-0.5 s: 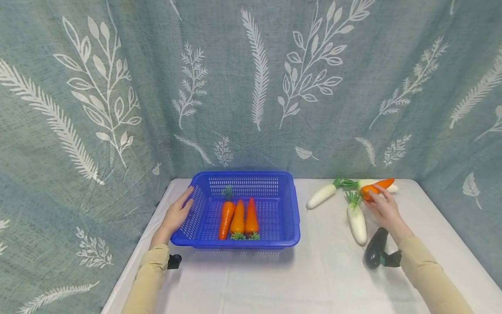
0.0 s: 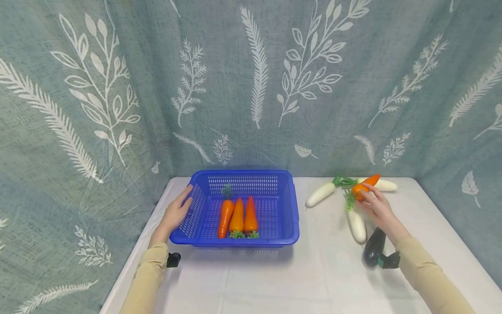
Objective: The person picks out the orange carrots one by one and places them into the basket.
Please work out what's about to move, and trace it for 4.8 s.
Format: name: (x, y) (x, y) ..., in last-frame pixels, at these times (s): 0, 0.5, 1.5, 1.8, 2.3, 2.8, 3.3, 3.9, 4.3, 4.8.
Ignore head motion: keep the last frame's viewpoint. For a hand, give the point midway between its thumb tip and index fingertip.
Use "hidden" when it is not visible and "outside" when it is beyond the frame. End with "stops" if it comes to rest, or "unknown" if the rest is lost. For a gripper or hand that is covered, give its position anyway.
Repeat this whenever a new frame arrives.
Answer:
orange carrot with green leaves: (365, 186) (350, 185) (328, 182) (321, 182) (310, 183) (299, 182) (287, 182) (276, 184) (268, 187) (263, 195)
right hand: (348, 186) (336, 185) (316, 186) (310, 187) (300, 187) (287, 186) (276, 188) (266, 189) (257, 192) (251, 199)

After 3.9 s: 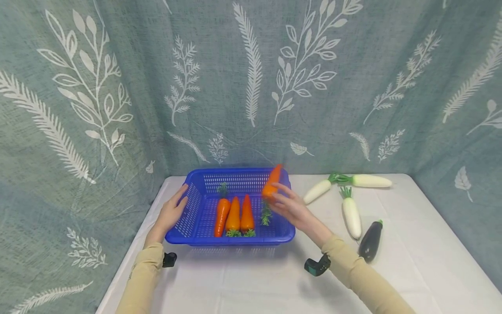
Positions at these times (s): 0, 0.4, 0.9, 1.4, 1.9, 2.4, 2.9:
orange carrot with green leaves: (272, 183) (264, 187) (259, 194) (257, 207) (260, 210) (258, 209) hidden
right hand: (262, 189) (253, 192) (247, 198) (244, 207) (245, 214) (246, 217) unknown

